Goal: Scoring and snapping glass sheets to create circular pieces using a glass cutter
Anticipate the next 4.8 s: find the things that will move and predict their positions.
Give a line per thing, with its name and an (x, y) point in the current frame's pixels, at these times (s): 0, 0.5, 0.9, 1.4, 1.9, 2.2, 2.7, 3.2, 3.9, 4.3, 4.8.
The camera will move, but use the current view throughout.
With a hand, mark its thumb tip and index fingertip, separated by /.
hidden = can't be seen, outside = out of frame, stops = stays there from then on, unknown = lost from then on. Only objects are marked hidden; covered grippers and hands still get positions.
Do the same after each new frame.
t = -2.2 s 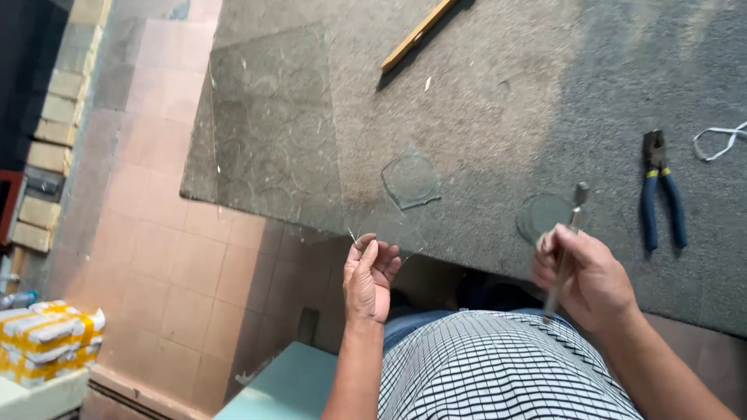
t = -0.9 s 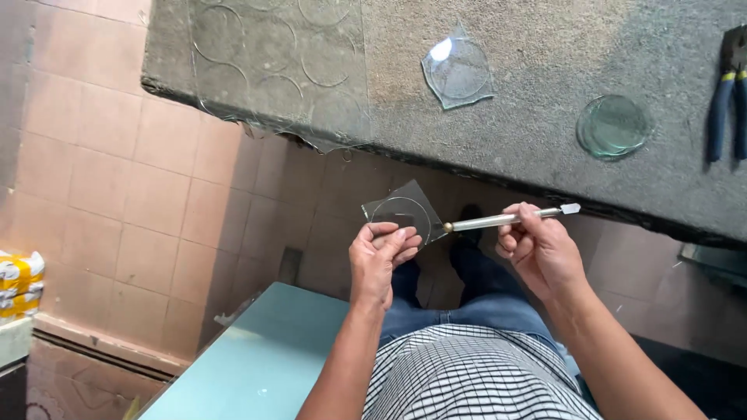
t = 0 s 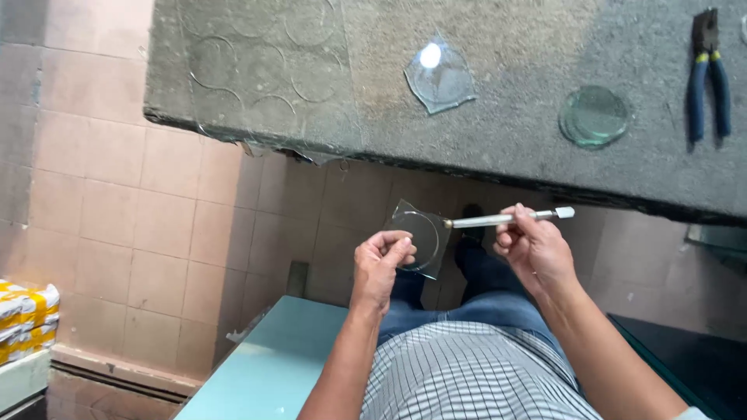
glass cutter with brass end: (509, 218) (510, 235) (559, 251) (673, 222) (670, 149) (666, 177) (535, 250) (539, 260) (568, 250) (562, 247) (559, 253)
small round-cut glass piece: (414, 239) (413, 249) (441, 196) (538, 108) (555, 112) stops
small round-cut glass piece: (440, 76) (440, 76) (440, 76) (440, 76) (444, 84) (419, 96) (437, 164) (473, 190) (480, 199) (475, 204) (471, 211)
left hand: (409, 243)/(409, 238) (405, 243)/(406, 237) (436, 205)/(436, 194) (545, 94)/(543, 79) (430, 96)/(451, 57) (418, 97)/(417, 83) (430, 169)/(415, 170) (465, 191)/(451, 197) (472, 197)/(456, 201) (467, 198)/(454, 203) (464, 203)/(455, 205)
right hand: (520, 211)/(504, 214) (516, 217)/(502, 222) (573, 238)/(552, 245) (688, 210)/(664, 219) (678, 136)/(659, 149) (670, 164)/(654, 174) (563, 245)/(542, 241) (564, 250)/(542, 245) (598, 247)/(575, 241) (592, 238)/(570, 235) (591, 241)/(567, 240)

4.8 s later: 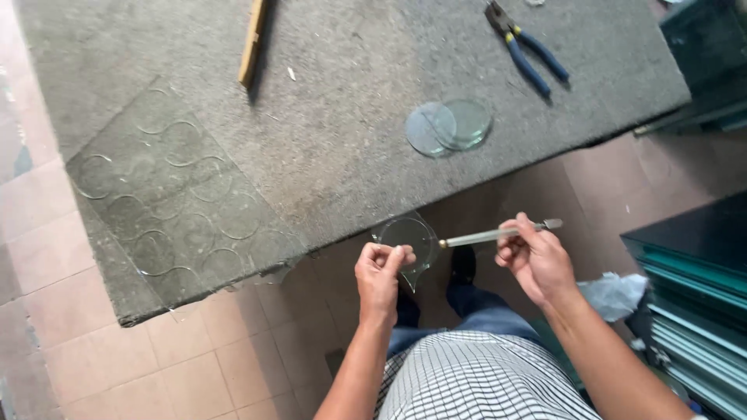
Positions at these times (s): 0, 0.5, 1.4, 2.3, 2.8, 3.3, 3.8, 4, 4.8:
glass cutter with brass end: (500, 233) (474, 214) (528, 251) (583, 284) (598, 140) (454, 122) (341, 192) (286, 167) (167, 241)
small round-cut glass piece: (407, 246) (420, 261) (380, 203) (432, 115) hidden hidden hidden hidden hidden
glass sheet scored with circles: (177, 198) (177, 198) (177, 198) (177, 198) (177, 198) (188, 197) (181, 193) (173, 192) (163, 189)
left hand: (400, 241)/(394, 246) (411, 255)/(410, 254) (376, 199)/(376, 197) (434, 108)/(421, 96) (471, 71)/(439, 44) (260, 267)/(275, 279) (243, 287)/(247, 291) (221, 289)/(228, 293) (232, 284)/(238, 283)
right hand: (516, 210)/(498, 219) (490, 192)/(472, 203) (556, 230)/(536, 243) (613, 266)/(589, 276) (597, 100)/(584, 121) (444, 124)/(432, 124) (327, 187)/(313, 162) (287, 184)/(281, 180) (179, 267)/(178, 265)

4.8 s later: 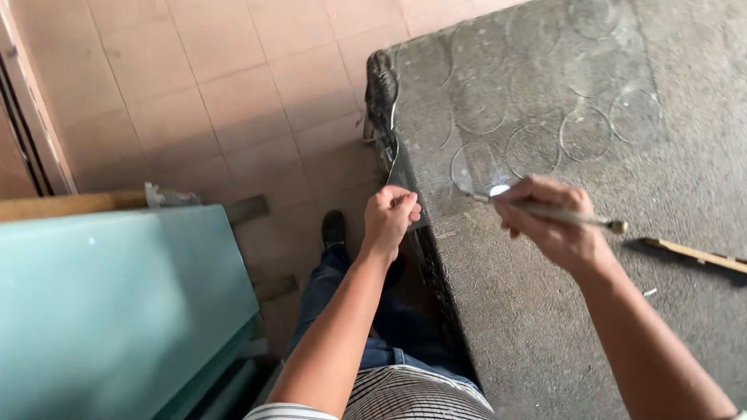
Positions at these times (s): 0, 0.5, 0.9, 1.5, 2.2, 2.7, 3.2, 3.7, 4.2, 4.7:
glass cutter with brass end: (546, 211) (467, 111) (462, 114) (454, 120) (451, 132) (462, 138) (505, 169) (499, 199) (492, 201) (500, 242)
glass sheet scored with circles: (525, 103) (519, 91) (512, 90) (500, 89) (495, 91) (498, 88) (502, 80) (513, 90) (514, 90) (501, 99)
left hand: (415, 194)/(414, 198) (415, 177)/(416, 185) (411, 178)/(412, 185) (409, 179)/(409, 186) (408, 178)/(408, 185) (409, 178)/(408, 186) (407, 174)/(409, 183) (412, 175)/(413, 183) (413, 175)/(414, 182) (398, 180)/(399, 188)
right hand: (501, 210)/(499, 203) (433, 119)/(435, 119) (420, 126)/(424, 129) (414, 126)/(422, 124) (414, 129)/(423, 135) (429, 136)/(443, 142) (472, 152)/(478, 158) (472, 182)/(481, 189) (468, 183)/(473, 190) (476, 227)/(477, 230)

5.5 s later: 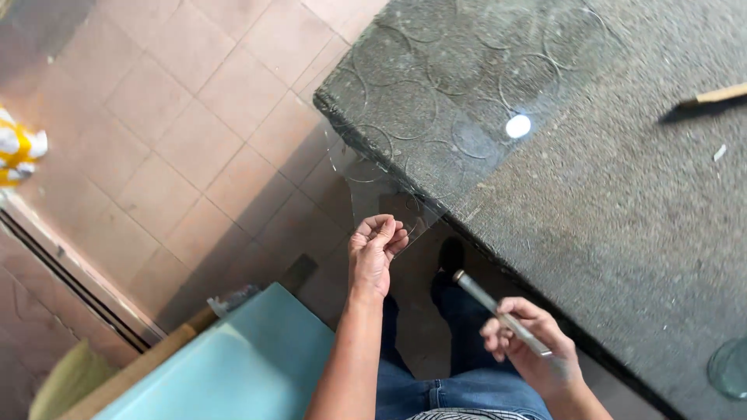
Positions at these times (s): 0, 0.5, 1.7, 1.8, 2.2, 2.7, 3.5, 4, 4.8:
glass cutter with brass end: (502, 313) (465, 311) (453, 249) (446, 246) (400, 222) (402, 220) (454, 252) stops
glass sheet scored with circles: (458, 93) (450, 102) (435, 109) (436, 109) (438, 115) (436, 113) stops
right hand: (530, 323)/(502, 313) (455, 323)/(464, 307) (482, 265)/(464, 256) (474, 260)/(458, 254) (430, 229)/(413, 225) (430, 230)/(415, 226) (482, 268)/(466, 259) stops

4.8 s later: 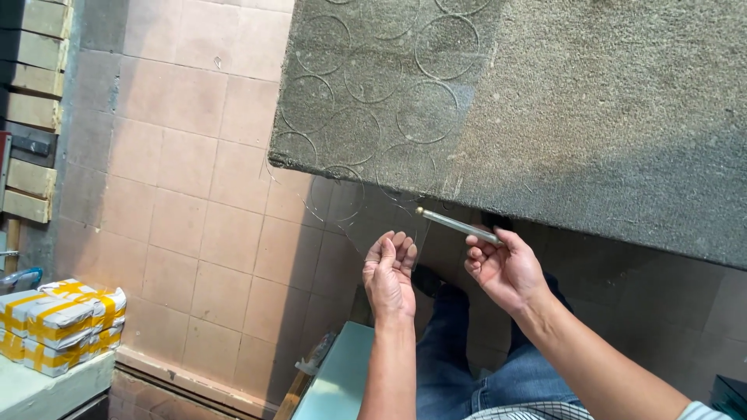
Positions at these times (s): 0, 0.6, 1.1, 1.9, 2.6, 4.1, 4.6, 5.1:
glass cutter with brass end: (462, 228) (467, 231) (470, 229) (530, 270) outside (715, 145) (732, 225) (746, 296)
glass sheet scored with circles: (376, 107) (374, 108) (373, 105) (375, 80) stops
small round-cut glass piece: hidden hidden hidden (406, 259) (570, 136) (580, 119) hidden hidden
left hand: (385, 239)/(391, 234) (384, 239)/(391, 234) (384, 240)/(390, 235) (400, 270)/(406, 262) (579, 151)/(582, 161) (581, 126)/(543, 113) unknown
right hand: (496, 228)/(476, 230) (501, 232)/(480, 231) (504, 230)/(481, 229) (535, 271)/(522, 262) outside (668, 123)/(688, 138) unknown

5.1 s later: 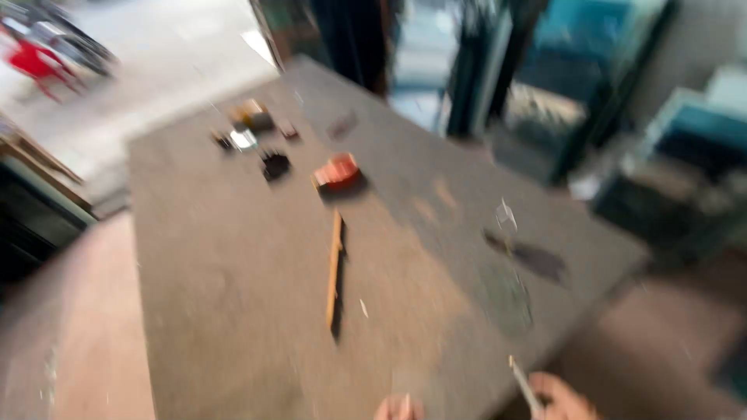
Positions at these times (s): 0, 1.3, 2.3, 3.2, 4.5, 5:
glass cutter with brass end: (525, 388) outside outside hidden outside outside
left hand: (416, 396)/(420, 404) (523, 417)/(517, 419) (498, 417)/(492, 414) (470, 282)/(449, 272) outside outside
right hand: outside/(546, 384) outside outside (560, 353)/(577, 370) outside outside

